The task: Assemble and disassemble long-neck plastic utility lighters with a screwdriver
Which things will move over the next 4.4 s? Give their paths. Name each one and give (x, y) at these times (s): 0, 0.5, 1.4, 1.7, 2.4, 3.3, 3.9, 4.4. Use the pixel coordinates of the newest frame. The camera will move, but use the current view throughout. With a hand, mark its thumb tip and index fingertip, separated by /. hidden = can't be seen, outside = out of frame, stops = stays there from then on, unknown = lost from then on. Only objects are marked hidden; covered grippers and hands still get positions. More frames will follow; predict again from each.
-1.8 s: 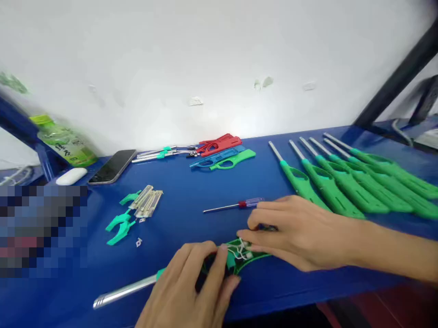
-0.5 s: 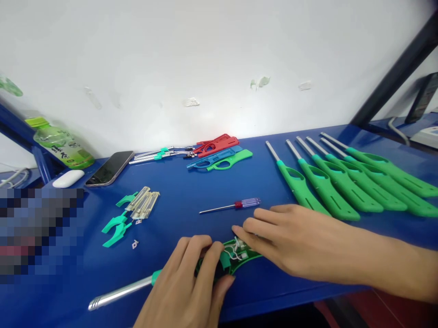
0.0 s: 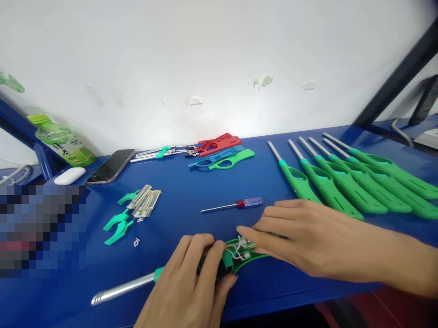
green long-neck lighter: (229, 256) (229, 256) (225, 253) (224, 250) (225, 253) (209, 264) (216, 260) (218, 259)
green lighter casing half: (233, 159) (233, 159) (233, 159) (233, 159) (233, 176) (234, 210) (236, 253) (237, 253)
left hand: (221, 268)/(226, 245) (223, 271)/(227, 248) (208, 269)/(236, 248) (209, 264)/(235, 246) (215, 262)/(228, 243) (176, 261)/(194, 238) (181, 265)/(199, 252) (177, 271)/(204, 246)
right hand: (259, 240)/(241, 233) (262, 242)/(243, 240) (258, 228)/(241, 217) (253, 174)/(241, 167) (248, 176)/(239, 171) unknown

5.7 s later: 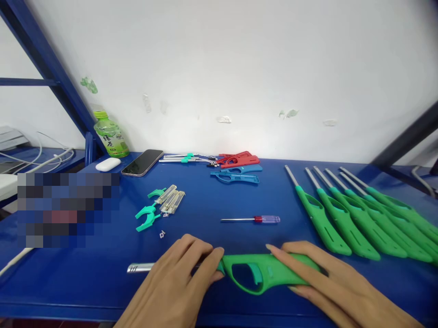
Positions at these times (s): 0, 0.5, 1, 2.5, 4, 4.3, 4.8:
green long-neck lighter: (240, 273) (241, 276) (241, 267) (238, 275) (230, 268) (225, 259) (225, 259)
tiny screw: hidden hidden hidden hidden hidden (175, 227) (194, 237)
left hand: (207, 269)/(224, 252) (203, 263)/(229, 247) (196, 274)/(221, 253) (227, 276)/(239, 272) (163, 220)/(160, 219) (168, 234)/(168, 226) (199, 257)/(218, 248)
right hand: (303, 290)/(274, 252) (295, 298)/(269, 260) (294, 275)/(282, 238) (288, 281)/(264, 256) (277, 278)/(254, 256) (267, 248)/(250, 248) (271, 221)/(265, 219)

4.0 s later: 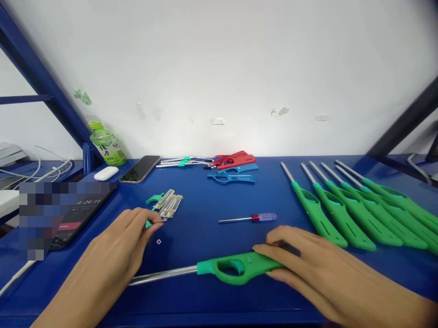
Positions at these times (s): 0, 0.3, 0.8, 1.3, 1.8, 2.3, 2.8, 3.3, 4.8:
green long-neck lighter: (229, 268) (224, 259) (224, 259) (224, 259) (224, 259) (224, 259) (224, 259) (224, 259) (216, 257)
small screwdriver with purple and red handle: (253, 218) (253, 218) (254, 218) (270, 236) (260, 240) (259, 241) (259, 241) (260, 247) (311, 227)
tiny screw: hidden (173, 231) (191, 240) (210, 249) (210, 247) (211, 249) (211, 249) (211, 253) hidden
left hand: (160, 225)/(158, 224) (165, 239)/(166, 231) (196, 259)/(214, 249) (198, 251)/(206, 250) (200, 249)/(210, 249) (199, 249)/(210, 250) (199, 252)/(209, 249) (201, 252)/(215, 237) (279, 262)/(286, 243)
right hand: (274, 274)/(252, 254) (263, 245)/(248, 247) (268, 219)/(263, 218) (302, 232)/(294, 236) (289, 234)/(281, 240) (289, 235)/(277, 241) (288, 235)/(279, 241) (294, 246)/(290, 247) (315, 214)/(304, 201)

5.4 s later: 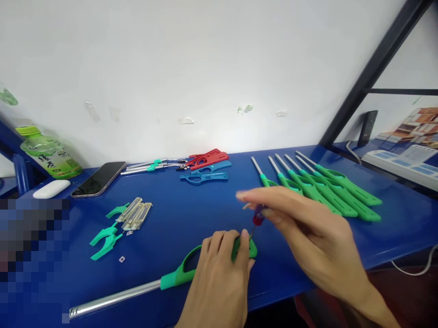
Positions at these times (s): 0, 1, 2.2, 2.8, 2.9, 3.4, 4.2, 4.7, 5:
small screwdriver with purple and red handle: (257, 221) (254, 209) (258, 219) (267, 236) (268, 237) (268, 234) (267, 234) (267, 237) (271, 236)
left hand: (243, 258)/(250, 237) (238, 248)/(245, 233) (246, 269)/(251, 250) (242, 271)/(255, 251) (242, 271)/(255, 251) (243, 272)/(254, 250) (243, 270)/(255, 248) (243, 271)/(255, 254) (242, 270)/(254, 249)
right hand: (265, 211)/(238, 202) (254, 201)/(237, 178) (249, 213)/(235, 198) (271, 234)/(259, 223) (272, 233)/(262, 224) (270, 231)/(262, 224) (258, 234)/(251, 219) (266, 232)/(245, 217) (265, 238)/(257, 215)

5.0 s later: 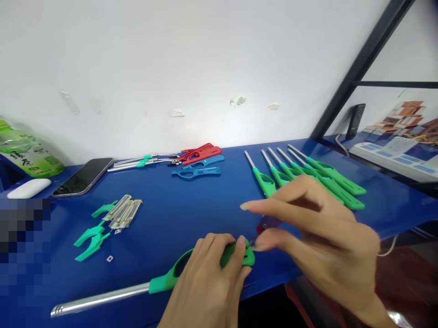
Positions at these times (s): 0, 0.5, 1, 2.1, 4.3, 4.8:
green long-neck lighter: (181, 270) (182, 270) (181, 270) (182, 269) (168, 282) (149, 272)
small screwdriver with purple and red handle: (261, 230) (258, 230) (259, 231) (257, 233) (216, 198) (216, 198)
right hand: (255, 232)/(247, 210) (263, 226)/(233, 216) (259, 224)/(243, 208) (262, 227)/(237, 208) unknown

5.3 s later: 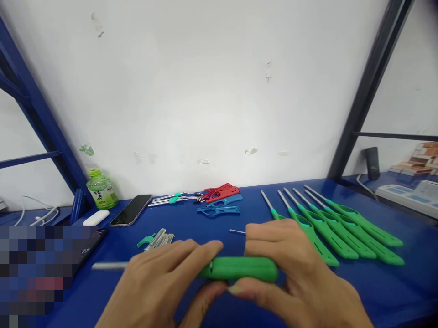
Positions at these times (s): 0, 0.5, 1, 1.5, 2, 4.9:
green long-neck lighter: (212, 269) (210, 251) (213, 236) (208, 243) (208, 241) hidden
left hand: (208, 270)/(216, 238) (166, 237)/(201, 223) (177, 236)/(202, 219) (191, 241)/(207, 230) (194, 244)/(207, 222) (128, 222)/(143, 216)
right hand: (229, 289)/(262, 285) (240, 282)/(218, 217) (239, 213)/(235, 221) (219, 255)/(213, 236) (230, 248)/(217, 233) unknown

